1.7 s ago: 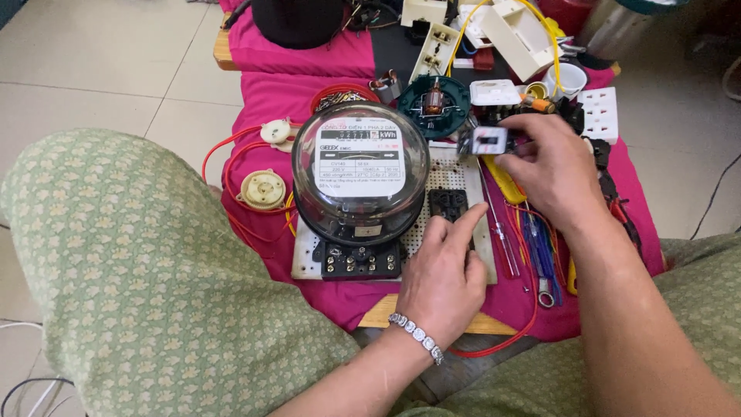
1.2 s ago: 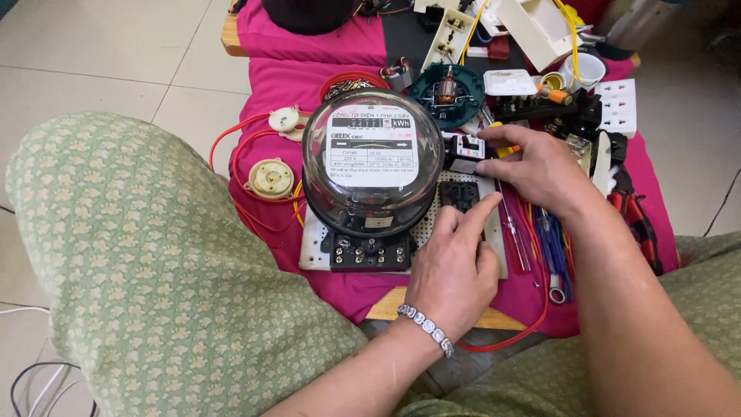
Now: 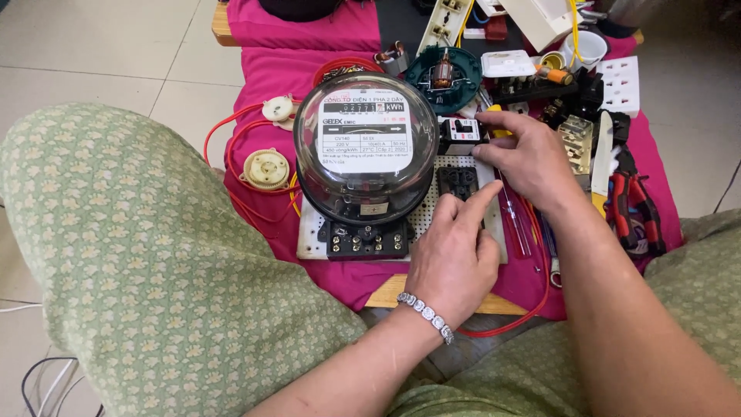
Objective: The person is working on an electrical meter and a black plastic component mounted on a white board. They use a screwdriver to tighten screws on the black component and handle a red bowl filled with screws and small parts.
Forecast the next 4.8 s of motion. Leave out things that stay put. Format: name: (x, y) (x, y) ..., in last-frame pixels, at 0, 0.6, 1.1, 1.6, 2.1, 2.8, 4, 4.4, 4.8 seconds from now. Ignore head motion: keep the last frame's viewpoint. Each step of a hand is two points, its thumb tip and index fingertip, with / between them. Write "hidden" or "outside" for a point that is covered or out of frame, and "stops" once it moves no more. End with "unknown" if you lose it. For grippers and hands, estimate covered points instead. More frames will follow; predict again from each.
left hand: (482, 238)/(497, 184) (482, 241)/(498, 188) (480, 241)/(498, 187) (481, 241)/(499, 187) (482, 241)/(499, 187) (466, 249)/(466, 193) (451, 247)/(429, 207) (444, 250)/(431, 206) (439, 256)/(431, 206)
right hand: (480, 157)/(480, 121) (479, 159)/(483, 114) (463, 157)/(473, 115) (460, 157)/(467, 113) (458, 158)/(464, 115) (492, 153)/(507, 111) (483, 224)/(483, 181) stops

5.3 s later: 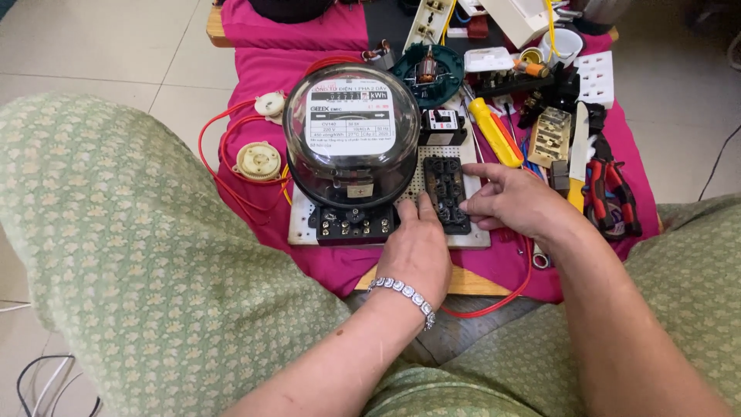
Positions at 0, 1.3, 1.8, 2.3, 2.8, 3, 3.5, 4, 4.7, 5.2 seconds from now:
red bowl of screws: (335, 63) (335, 63) (335, 63) (335, 63) (335, 63) (330, 73) (322, 52) (460, 65) (538, 240) (540, 224)
left hand: (432, 239)/(417, 197) (440, 242)/(421, 200) (448, 241)/(420, 192) (459, 231)/(458, 221) (510, 314)/(517, 323) (509, 311)/(522, 315) (518, 296)/(515, 305) (511, 306)/(506, 301) (453, 247)/(451, 224) (468, 251)/(471, 234)
right hand: (467, 210)/(470, 171) (466, 196)/(468, 171) (467, 190)/(470, 173) (435, 111)/(436, 113) (388, 111)/(407, 121) (385, 113)/(408, 125) (390, 85)/(403, 105) (523, 85)/(526, 118) (570, 220)/(580, 253) (577, 217)/(586, 225)

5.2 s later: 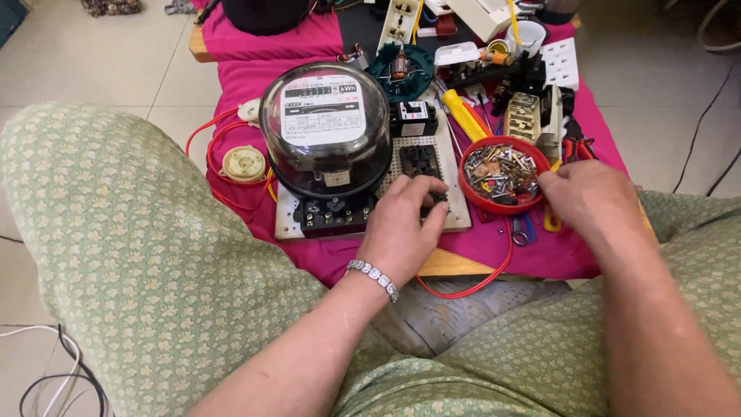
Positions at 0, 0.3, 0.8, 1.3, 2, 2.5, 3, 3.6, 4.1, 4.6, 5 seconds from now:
red bowl of screws: (504, 175) (514, 159) (502, 166) (485, 184) stops
small dark gray relay block: (541, 152) (541, 152) (541, 152) (541, 152) (550, 155) (548, 118) (523, 120) stops
knife with yellow handle: (553, 156) (553, 156) (553, 156) (553, 156) (553, 156) (553, 156) (549, 169) (615, 210) (612, 218) (609, 227) (609, 227)
small brass contact pieces: hidden hidden hidden hidden hidden hidden hidden (541, 171) (538, 169) (550, 136) hidden
left hand: (439, 208)/(442, 192) (450, 215)/(455, 203) (452, 211)/(458, 202) (464, 236)/(472, 201) (466, 242)/(473, 205) (467, 243)/(475, 207) (468, 244)/(475, 206) (466, 245)/(476, 210) stops
right hand: (547, 178)/(557, 188) (556, 170)/(563, 177) (548, 179)/(550, 182) (522, 187)/(536, 216) (540, 166)/(548, 158) (552, 139)/(548, 122) (542, 179)/(566, 176) (614, 184)/(624, 191) (554, 167)/(562, 157) (564, 151)/(575, 145) (550, 127)/(550, 124)

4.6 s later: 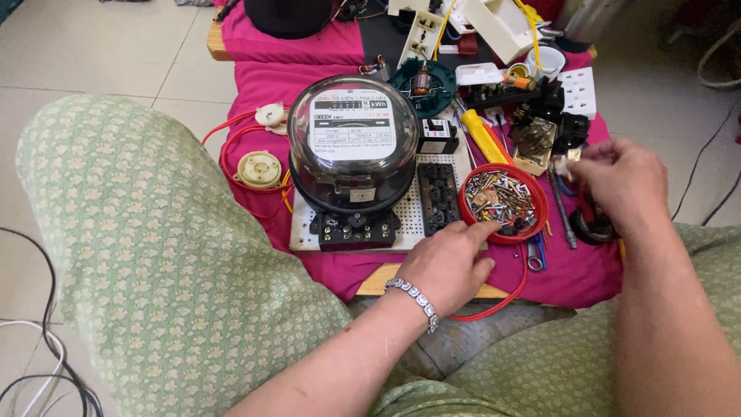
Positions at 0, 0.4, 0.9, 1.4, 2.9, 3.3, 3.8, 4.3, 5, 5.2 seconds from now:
red bowl of screws: (502, 203) (502, 203) (502, 203) (502, 203) (543, 199) (545, 199) (553, 191) (563, 198) stops
screwdriver with blue handle: hidden hidden hidden hidden hidden hidden (540, 227) (525, 191) (515, 201) (515, 201)
left hand: (485, 264)/(493, 226) (484, 267)/(494, 227) (484, 266)/(494, 226) (483, 264)/(492, 225) (484, 269)/(494, 241) (486, 268)/(498, 243) (525, 248)/(522, 242) (512, 239)/(511, 232) (494, 278)/(494, 255) (488, 262)/(491, 243)
right hand: (577, 170)/(587, 164) (564, 145)/(562, 142) (538, 152)/(563, 126) (543, 174)/(550, 192) (580, 190)/(587, 190) (574, 178)/(578, 171) (585, 174)/(589, 171) (595, 180)/(597, 178) (598, 190)/(598, 183) (597, 206)/(600, 204)

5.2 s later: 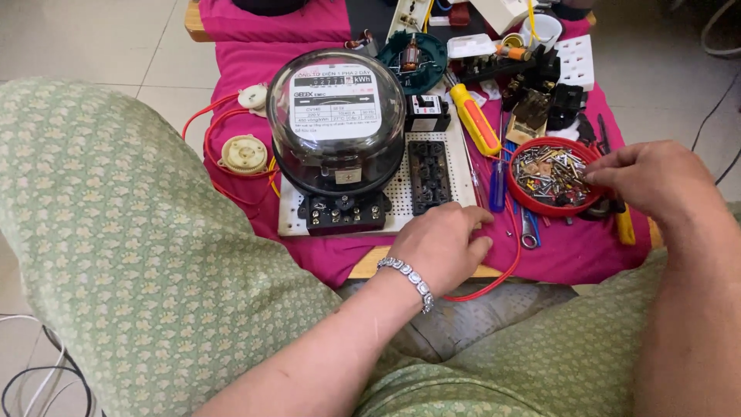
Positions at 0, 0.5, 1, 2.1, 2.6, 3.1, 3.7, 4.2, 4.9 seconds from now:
left hand: (481, 242)/(485, 223) (476, 239)/(479, 223) (431, 251)/(425, 237) (445, 265)/(400, 205) stops
right hand: (595, 181)/(599, 179) (599, 181)/(601, 176) (585, 187)/(596, 191) (596, 176)/(599, 178) (586, 132)/(574, 140) (453, 198)/(444, 205) (472, 197)/(467, 203) (468, 198)/(465, 205) (470, 201)/(462, 210)

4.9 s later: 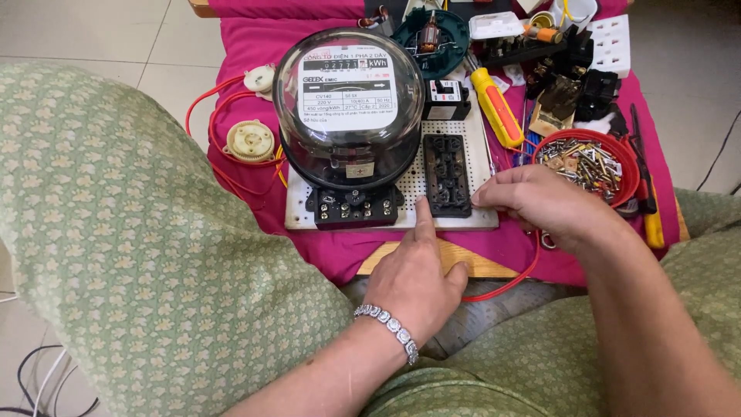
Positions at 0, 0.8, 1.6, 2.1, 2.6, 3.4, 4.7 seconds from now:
right hand: (484, 198)/(475, 207) (479, 201)/(472, 204) (470, 217)/(480, 211) (472, 216)/(481, 213) (465, 216)/(482, 214) (467, 220)/(476, 217) (465, 209)/(480, 210)

